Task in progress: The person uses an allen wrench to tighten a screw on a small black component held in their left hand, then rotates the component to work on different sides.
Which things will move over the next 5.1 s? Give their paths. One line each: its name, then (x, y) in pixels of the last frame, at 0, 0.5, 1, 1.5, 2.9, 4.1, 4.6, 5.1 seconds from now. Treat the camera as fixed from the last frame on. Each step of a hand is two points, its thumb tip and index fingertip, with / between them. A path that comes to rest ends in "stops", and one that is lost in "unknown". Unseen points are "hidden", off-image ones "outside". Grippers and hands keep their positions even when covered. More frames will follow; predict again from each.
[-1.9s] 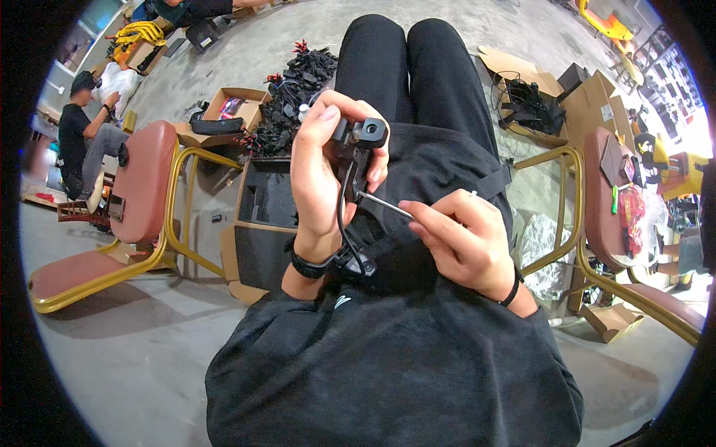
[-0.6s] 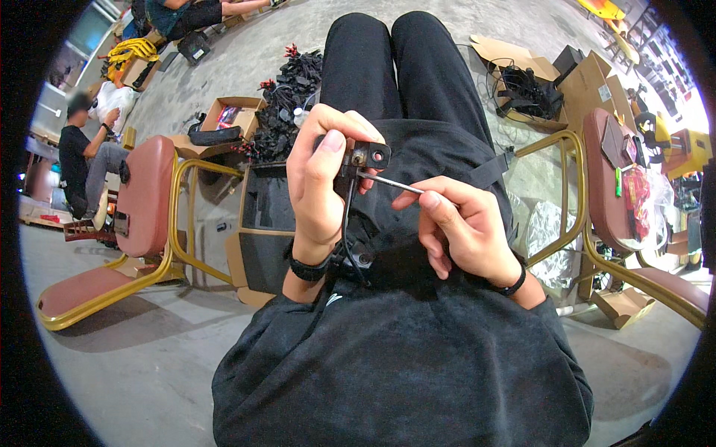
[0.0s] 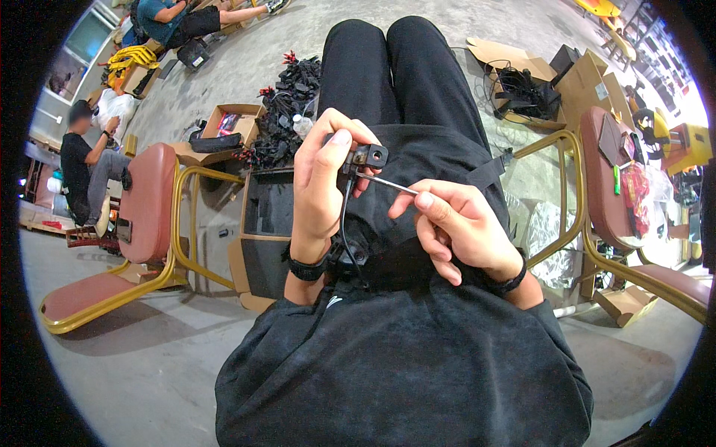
small black camera mount with cable: (358, 161) (361, 163) (355, 164) (362, 166) (357, 163) (346, 160) (346, 159) (339, 159)
left hand: (343, 129)/(364, 144) (347, 132)/(369, 146) (333, 134)/(362, 147) (352, 143)/(369, 151) (330, 128)/(361, 144) (322, 129)/(348, 143) (320, 124)/(350, 142) (312, 131)/(343, 140)
right hand: (422, 192)/(396, 215) (414, 198)/(398, 198) (417, 194)/(392, 215) (424, 187)/(393, 216) (414, 206)/(398, 196) (430, 199)/(418, 182) (431, 211)/(417, 193) (434, 188)/(410, 192)

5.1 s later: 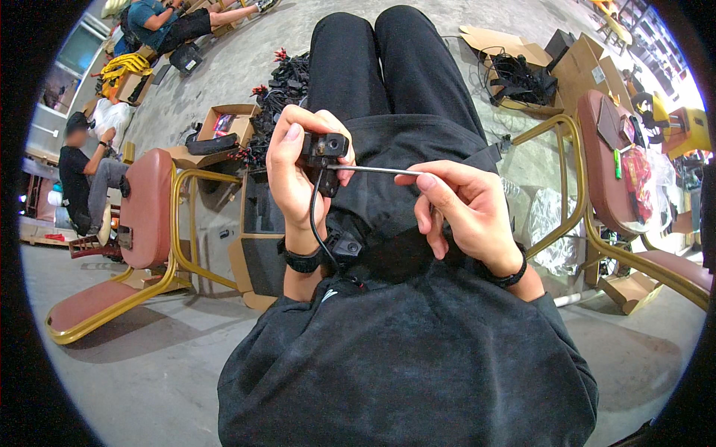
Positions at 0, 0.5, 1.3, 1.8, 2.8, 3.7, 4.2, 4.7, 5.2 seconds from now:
silver allen wrench: (380, 170) (385, 167) (384, 176) (383, 173) (387, 171) (381, 171) (385, 172) (391, 182) (388, 174)
left hand: (294, 127)/(327, 135) (300, 137)/(329, 135) (300, 132)/(327, 134) (297, 132)/(327, 135) (314, 135)/(336, 134) (301, 128)/(327, 132) (303, 128)/(333, 134) (305, 133)/(334, 138) (304, 136)/(332, 137)
right hand: (422, 178)/(399, 183) (425, 169)/(402, 185) (418, 188)/(404, 175) (420, 185)/(403, 180) (424, 180)/(400, 187) (414, 181)/(393, 187) (417, 189)/(406, 174) (425, 192)/(415, 177) (422, 184)/(408, 184)

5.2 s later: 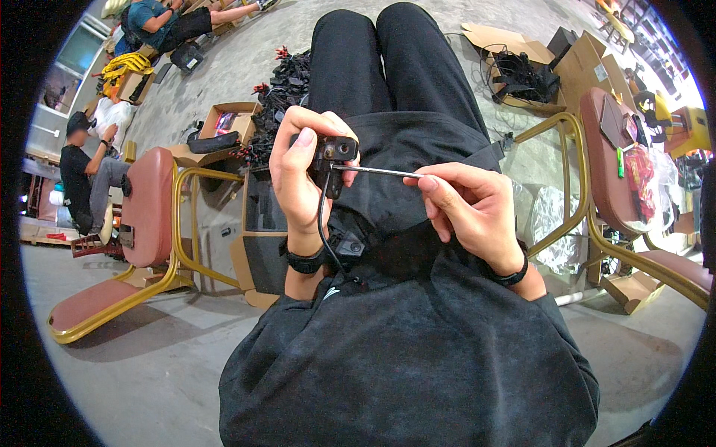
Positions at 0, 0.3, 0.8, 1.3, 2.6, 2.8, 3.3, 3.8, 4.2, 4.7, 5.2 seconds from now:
small black camera mount with cable: (333, 156) (341, 156) (337, 156) (337, 154) (337, 153) (337, 153) (338, 147) (338, 151) (340, 148) (347, 149) (338, 150)
left hand: (305, 134)/(333, 135) (320, 135)/(342, 135) (306, 131)/(337, 136) (308, 129)/(338, 133) (313, 131)/(337, 133) (313, 131)/(337, 133) (319, 124)/(340, 131) (311, 119)/(338, 131) (312, 120)/(340, 130) (328, 123)/(350, 131) (315, 122)/(339, 133)

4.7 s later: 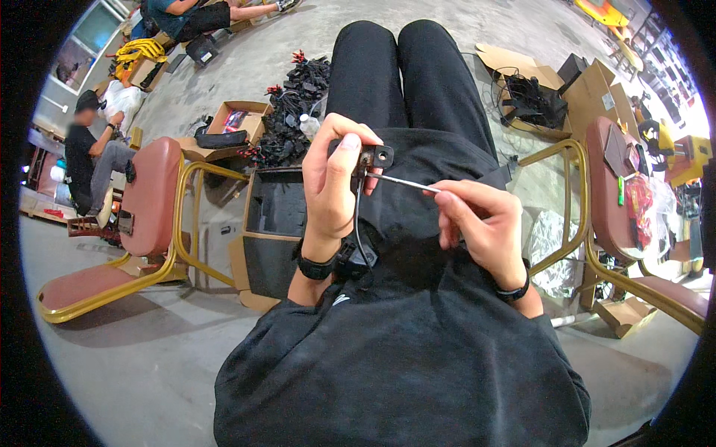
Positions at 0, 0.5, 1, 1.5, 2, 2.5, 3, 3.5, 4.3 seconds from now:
small black camera mount with cable: (367, 161) (357, 161) (353, 160) (354, 155) (345, 155) (349, 157) (349, 158) stops
silver allen wrench: (414, 184) (405, 194) (400, 202) stops
left hand: (352, 134)/(371, 144) (339, 132)/(360, 145) (334, 134)/(358, 143) (333, 131)/(356, 137) (323, 132)/(346, 140) (325, 134)/(348, 139) (327, 136)/(349, 140) (327, 135)/(350, 141) (333, 138)/(357, 141)
right hand: (437, 197)/(427, 193) (433, 203)/(422, 201) (430, 206)/(416, 210) (429, 204)/(415, 206) (428, 209)/(423, 195) (427, 202)/(416, 202) (430, 202)/(414, 205) (426, 212)/(422, 197) (428, 202)/(417, 210)

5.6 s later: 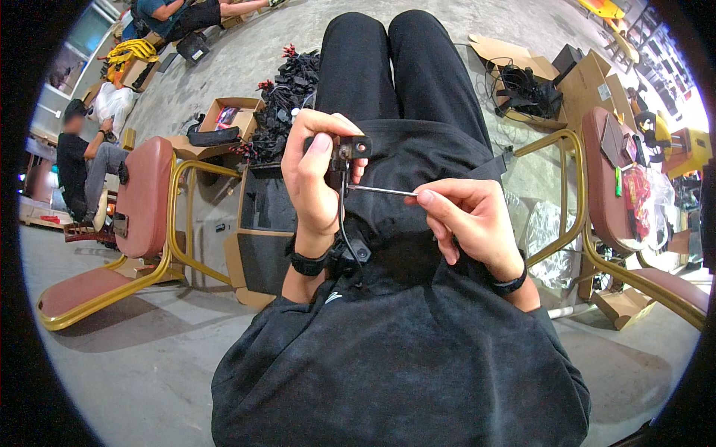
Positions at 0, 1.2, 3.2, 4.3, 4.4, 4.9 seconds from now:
small black camera mount with cable: (345, 153) (342, 151) (341, 166) (319, 160) (322, 160) (321, 169)
left hand: (321, 135)/(347, 135) (314, 131)/(340, 136) (306, 151)/(338, 146) (272, 141)/(315, 142) (275, 142)/(318, 140) (272, 159)/(313, 148)
right hand: (425, 194)/(411, 204) (421, 196)/(406, 203) (424, 196)/(409, 210) (414, 210)/(407, 203) (411, 205)/(404, 205) (413, 201)/(399, 207)

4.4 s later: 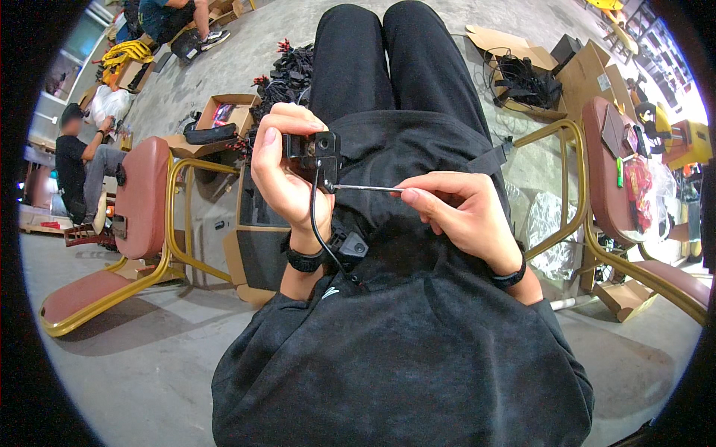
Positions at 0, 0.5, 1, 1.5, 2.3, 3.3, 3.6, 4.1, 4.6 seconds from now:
small black camera mount with cable: (314, 152) (313, 161) (317, 166) (316, 176) (313, 174) (309, 153) stops
left hand: (266, 135)/(311, 132) (264, 153)/(305, 141) (268, 160)/(309, 144) (264, 180)/(298, 167) (264, 167)/(302, 157) (256, 131)/(289, 135) (259, 137)/(292, 139) (259, 146)/(301, 142) (256, 138)/(286, 139)
right hand: (407, 196)/(401, 196) (409, 192)/(395, 199) (409, 191)/(399, 204) (407, 187)/(398, 202) (407, 195)/(399, 194) (408, 215)/(397, 196) (409, 198)/(402, 190) stops

